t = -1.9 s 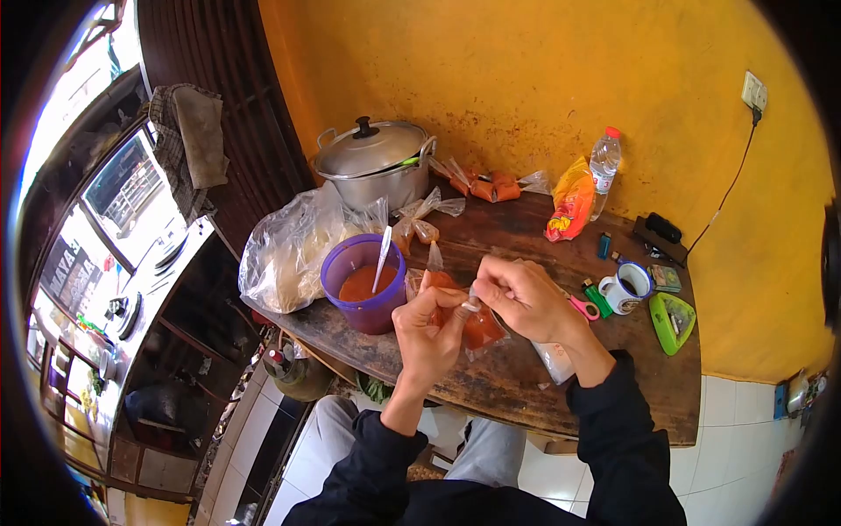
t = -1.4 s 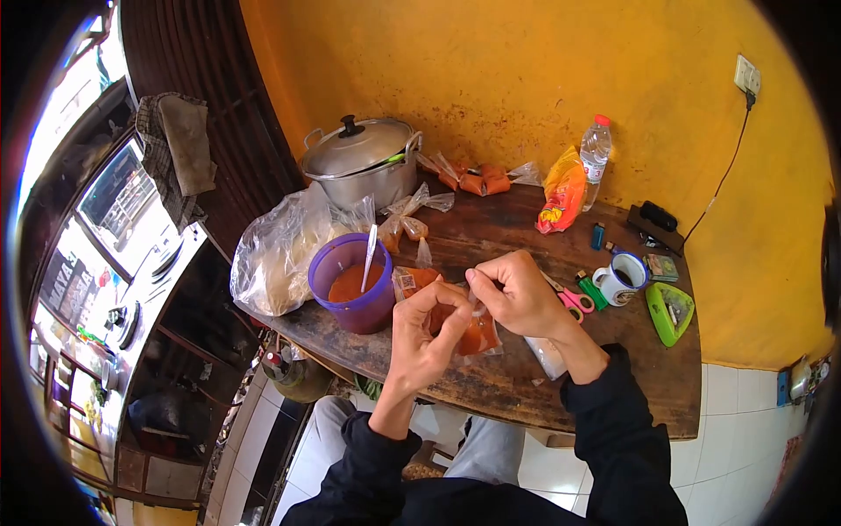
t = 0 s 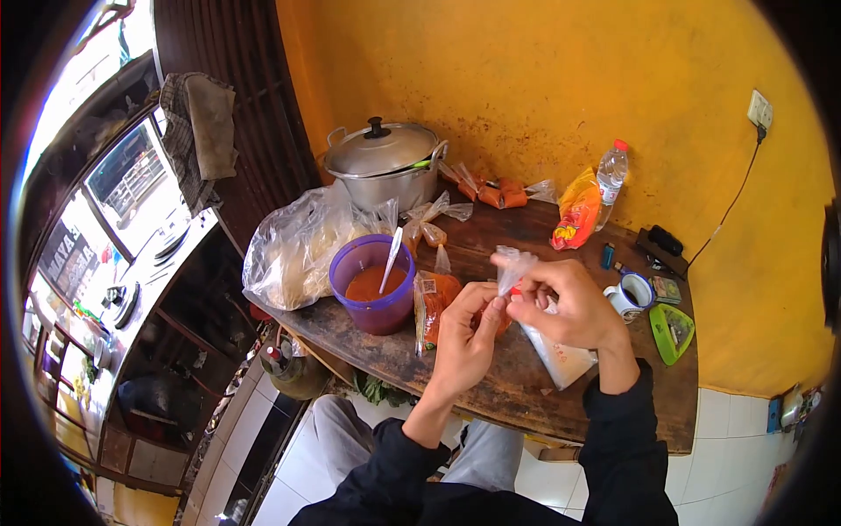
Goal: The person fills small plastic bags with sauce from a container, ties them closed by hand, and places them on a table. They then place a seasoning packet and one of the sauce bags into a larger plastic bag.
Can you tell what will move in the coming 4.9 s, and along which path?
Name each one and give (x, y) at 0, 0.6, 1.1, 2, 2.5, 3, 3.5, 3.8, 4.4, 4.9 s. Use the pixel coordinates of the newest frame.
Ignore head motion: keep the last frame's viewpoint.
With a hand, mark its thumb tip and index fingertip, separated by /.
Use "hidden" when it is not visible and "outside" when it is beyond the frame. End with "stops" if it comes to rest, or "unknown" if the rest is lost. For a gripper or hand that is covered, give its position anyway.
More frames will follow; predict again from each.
small clear plastic sauce bag: (505, 305) (506, 183) (512, 195) stops
small clear plastic sauce bag: hidden hidden hidden hidden (538, 317) (532, 339) (497, 325) (502, 316) (490, 323) (501, 295)
pack of plastic bags with red label: (557, 345) (557, 345) (557, 345) (536, 324) (543, 326) (551, 317) stops
left hand: (497, 299)/(509, 300) (526, 349)/(512, 299) (525, 353)/(520, 309) (520, 356)/(516, 314) (520, 356)/(521, 314) (510, 333)/(504, 315) (498, 320)/(488, 342) (496, 320)/(485, 345) (488, 326)/(478, 315) (491, 324)/(475, 310)
right hand: (518, 296)/(506, 280) (526, 171)/(522, 170) (554, 289)/(553, 287) (543, 318)/(538, 307) (547, 288)/(550, 291) (525, 301)/(526, 313) (493, 338)/(515, 337) (493, 340)/(497, 339) (500, 330)/(503, 334) (506, 335)/(510, 337)

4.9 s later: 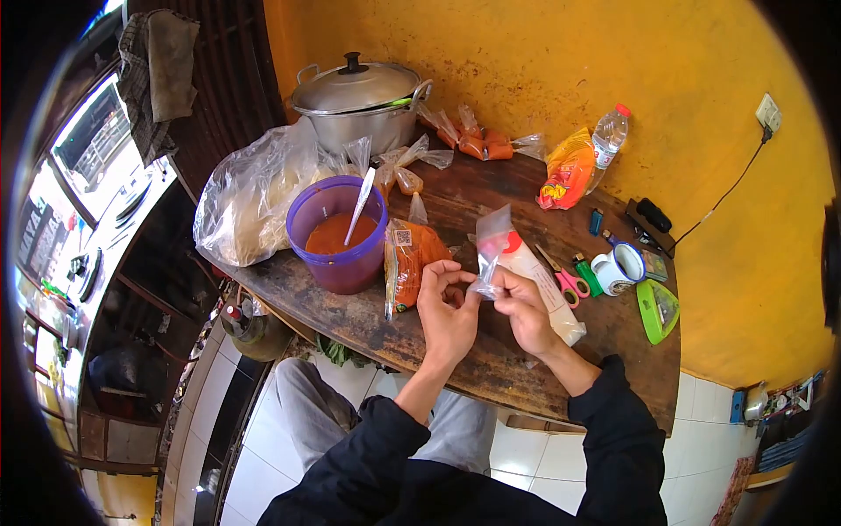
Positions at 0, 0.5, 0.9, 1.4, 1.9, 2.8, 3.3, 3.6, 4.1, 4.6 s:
small clear plastic sauce bag: (490, 252) (465, 271) (476, 263) (472, 280) (461, 295) (371, 303) (425, 228) (418, 225) (451, 235) (448, 233)
large orange sauce pouch: (414, 259) (414, 259) (414, 259) (414, 259) (414, 259) (422, 250) (491, 263) (484, 262) (495, 260) (497, 259)
left hand: (475, 285)/(458, 268) (476, 298)/(469, 270) (489, 298)/(475, 271) (475, 298)/(465, 292) (473, 291)/(478, 258) (386, 286)/(403, 255) (437, 221)/(464, 208) (433, 219)/(462, 205) (476, 239)/(488, 228) (486, 237)/(488, 240)
right hand: (494, 300)/(499, 303) (490, 287)/(491, 288) (493, 290)/(497, 295) (492, 298)/(495, 293) (481, 299)/(490, 285) (419, 281)/(438, 229) (489, 284)/(504, 243) (486, 281)/(501, 240) (492, 278)/(503, 243) (495, 278)/(505, 245)

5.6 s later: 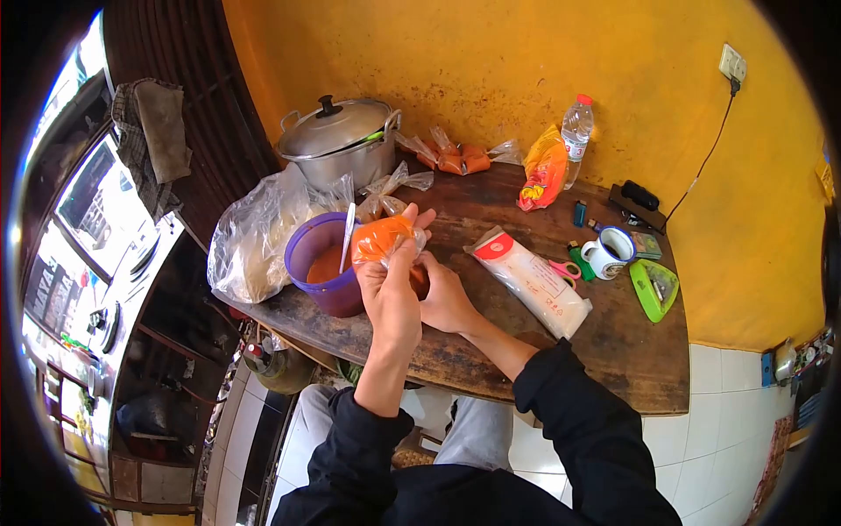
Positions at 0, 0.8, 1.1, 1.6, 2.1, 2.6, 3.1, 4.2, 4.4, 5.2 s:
small clear plastic sauce bag: (382, 238) (479, 245) (479, 247) (453, 239) (482, 236) (523, 258) (497, 267) (503, 266) (508, 252) (497, 236)
large orange sauce pouch: (418, 280) (400, 290) stops
left hand: (405, 239)/(411, 212) (486, 243)/(498, 228) (487, 245)/(500, 231) (441, 231)/(449, 216) (461, 233)/(464, 220) (512, 268)/(518, 266) (482, 236)/(497, 247) (491, 253)/(495, 249) (495, 254)/(496, 254) (482, 228)/(486, 231)
right hand: (401, 296)/(413, 260) (495, 262)/(496, 256) (495, 256)/(498, 256) (535, 244)/(531, 231) (535, 236)/(522, 237) (529, 232)/(529, 252) (531, 231)/(520, 223) (510, 255)/(508, 249) (523, 247)/(526, 251) (487, 259)/(489, 260)

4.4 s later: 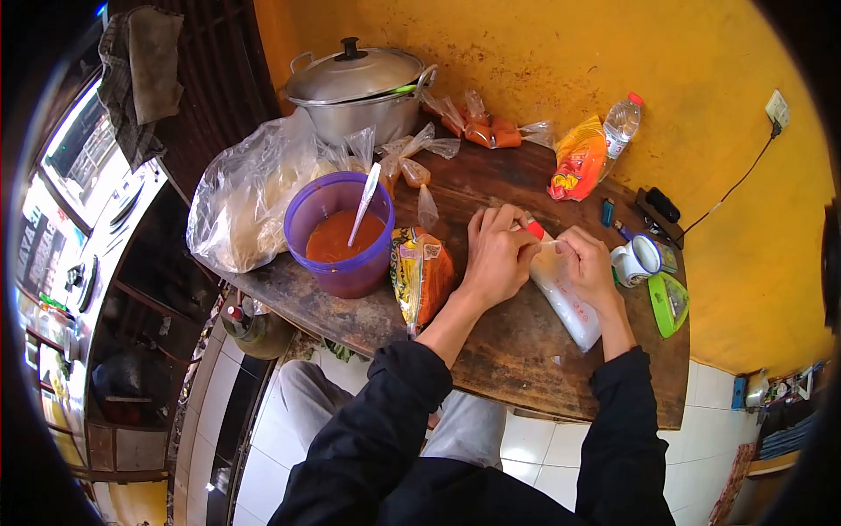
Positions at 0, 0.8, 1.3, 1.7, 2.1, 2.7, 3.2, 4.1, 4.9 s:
small clear plastic sauce bag: (545, 246) (537, 226) (540, 230) (546, 252) (551, 253) (529, 247) (532, 285) (550, 272) (524, 260)
left hand: (533, 246)/(533, 246) (522, 216)/(525, 219) (535, 251)/(536, 240) (534, 262)/(537, 251) (531, 260)/(538, 249) (522, 240)/(524, 236) (534, 250)/(532, 253) (543, 280)/(542, 278) (517, 239)/(529, 237)
right hand: (562, 244)/(563, 248) (523, 251)/(525, 253) (546, 234)/(546, 251) (548, 247)/(554, 253) (541, 256)/(543, 240) (532, 245)/(540, 246) (543, 236)/(537, 259) (557, 226)/(555, 252) (538, 264)/(527, 239)

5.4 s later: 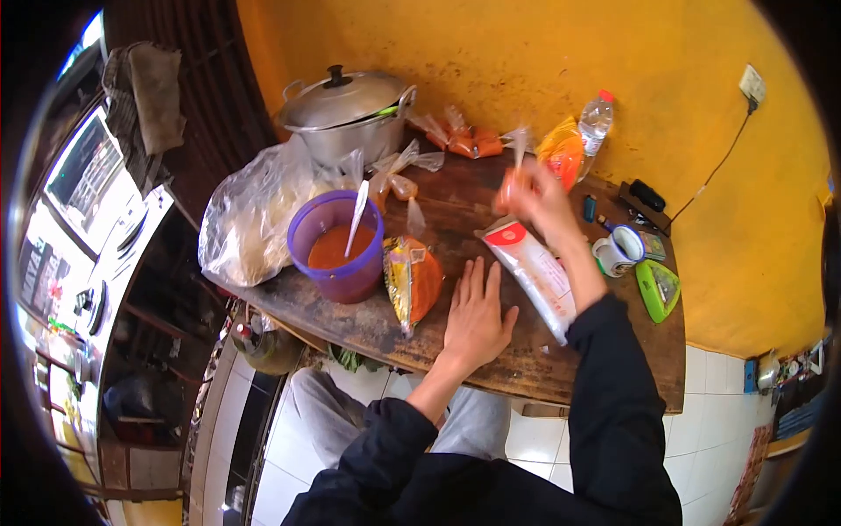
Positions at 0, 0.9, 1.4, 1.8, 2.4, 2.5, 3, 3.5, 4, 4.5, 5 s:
small clear plastic sauce bag: (510, 188) hidden hidden hidden (481, 141) stops
small clear plastic sauce bag: hidden hidden hidden (550, 263) (501, 314) (503, 313) (503, 309) (493, 287) (489, 269) (476, 252) (489, 267)
left hand: (510, 309)/(490, 263) (514, 317)/(503, 276) (513, 319)/(497, 273) (488, 289)/(466, 252) (489, 283)/(489, 280) (488, 286)/(488, 284) (482, 282)/(476, 297) (490, 289)/(480, 309) (478, 284)/(471, 279) (484, 279)/(464, 256) (500, 285)/(486, 251)
right hand: (510, 191)/(521, 180) (537, 268)/(521, 245) (544, 248)/(544, 244) (548, 253)/(537, 241) (496, 278)/(492, 273) (495, 282)/(489, 272) (494, 287)/(495, 288) (483, 315)/(482, 313) (498, 285)/(497, 297) (497, 286)/(497, 283) (505, 277)/(508, 273)

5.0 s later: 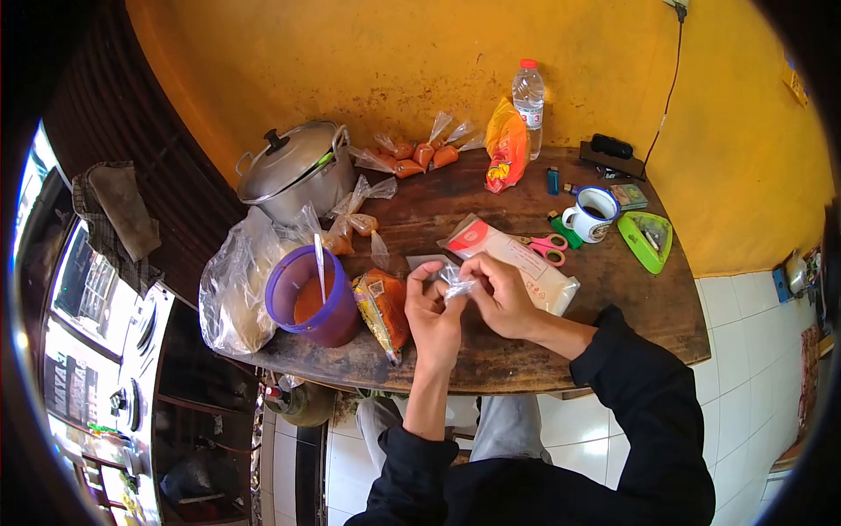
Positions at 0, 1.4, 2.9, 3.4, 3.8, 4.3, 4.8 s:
small clear plastic sauce bag: (447, 276) (313, 359) (338, 299) (348, 307) (350, 290) (394, 282) (457, 256)
large orange sauce pouch: (381, 308) (377, 304) (406, 304) (414, 298) (431, 274) (396, 293) (401, 284)
left hand: (463, 290)/(439, 261) (310, 355)/(325, 329) (386, 302)/(381, 288) (393, 290)/(394, 285) (376, 281)/(379, 270) (414, 289)/(417, 289) (470, 249)/(480, 234)
right hand: (465, 281)/(466, 276) (379, 335)/(378, 267) (404, 321)/(405, 287) (413, 314)/(411, 286) (421, 286)/(415, 255) (444, 250)/(432, 235) (481, 248)/(474, 243)

